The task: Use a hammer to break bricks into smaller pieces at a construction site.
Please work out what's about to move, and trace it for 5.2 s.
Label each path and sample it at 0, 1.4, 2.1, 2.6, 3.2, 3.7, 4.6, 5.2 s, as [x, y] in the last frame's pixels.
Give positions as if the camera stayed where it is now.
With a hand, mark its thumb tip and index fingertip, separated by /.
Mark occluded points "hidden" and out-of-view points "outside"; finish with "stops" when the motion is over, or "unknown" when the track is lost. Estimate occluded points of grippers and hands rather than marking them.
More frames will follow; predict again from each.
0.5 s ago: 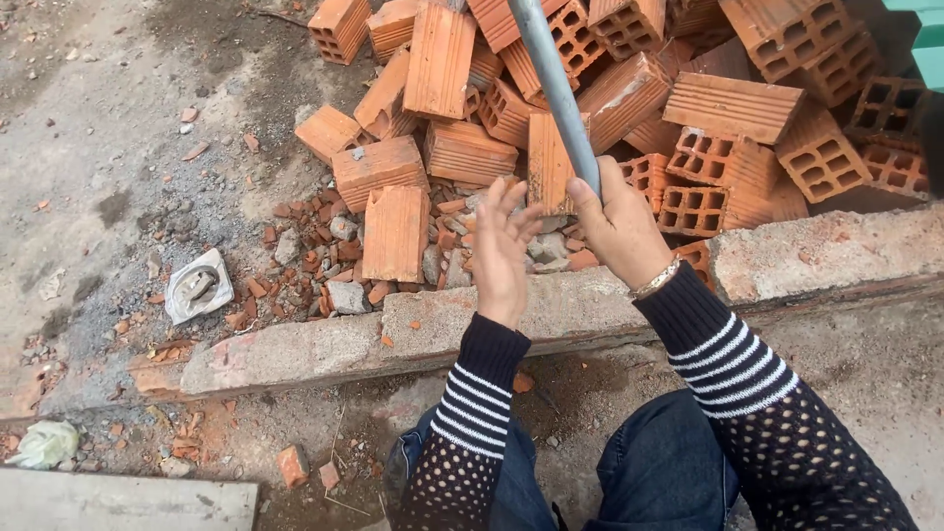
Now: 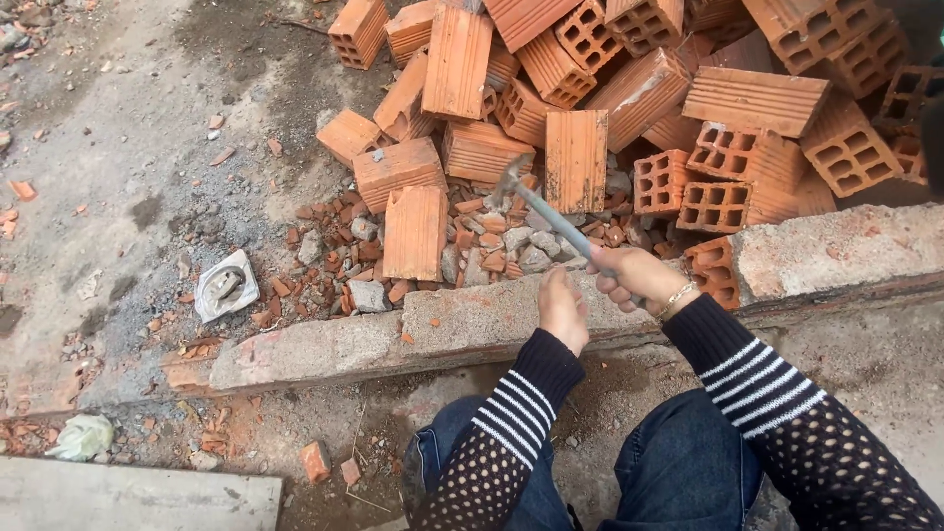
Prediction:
hammer with gray metal handle: [555, 220] [517, 256] [503, 199] [506, 108] [535, 239] [524, 121] [510, 220] [511, 119]
left hand: [561, 267]/[555, 265] [495, 255]/[479, 257] [516, 260]/[504, 259] [523, 262]/[512, 257] [531, 261]/[525, 267] [523, 273]/[522, 275] [539, 266]/[536, 262] [553, 222]/[559, 189]
right hand: [593, 240]/[593, 269] [554, 288]/[572, 289] [540, 258]/[559, 270] [591, 175]/[583, 218] [577, 255]/[588, 281] [554, 213]/[566, 223] [540, 269]/[558, 280] [565, 227]/[562, 240]

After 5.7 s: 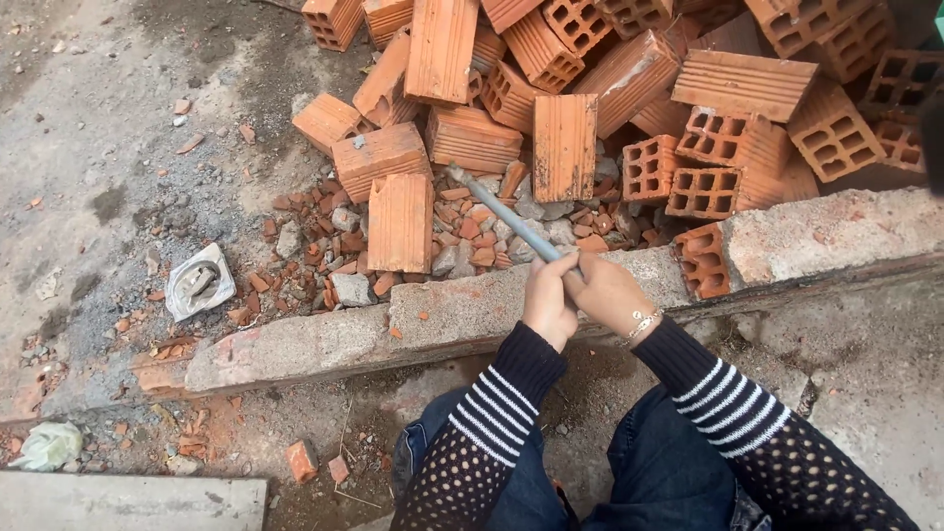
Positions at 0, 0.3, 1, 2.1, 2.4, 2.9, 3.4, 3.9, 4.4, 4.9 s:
hammer with gray metal handle: [512, 221] [508, 113] [591, 126] [717, 102] [735, 107] [549, 191] [502, 215] [498, 256] [512, 266] [493, 123]
brownish broken brick chunk: hidden hidden hidden hidden [595, 224] [441, 222] [452, 245] hidden hidden hidden
left hand: [573, 251]/[557, 245] [573, 248]/[551, 221] [621, 205]/[608, 167] [582, 224]/[581, 234] [585, 220]/[582, 225] [431, 224]/[408, 231] [418, 240]/[419, 238] [409, 235]/[402, 228] [405, 234]/[399, 233] [405, 231]/[370, 229]
right hand: [563, 275]/[577, 279] [550, 254]/[551, 244] [584, 207]/[577, 198] [704, 176]/[695, 178] [713, 173]/[703, 180] [569, 232]/[563, 243] [526, 246]/[523, 268] [515, 264]/[520, 287] [529, 289]/[540, 315] [521, 199]/[523, 211]

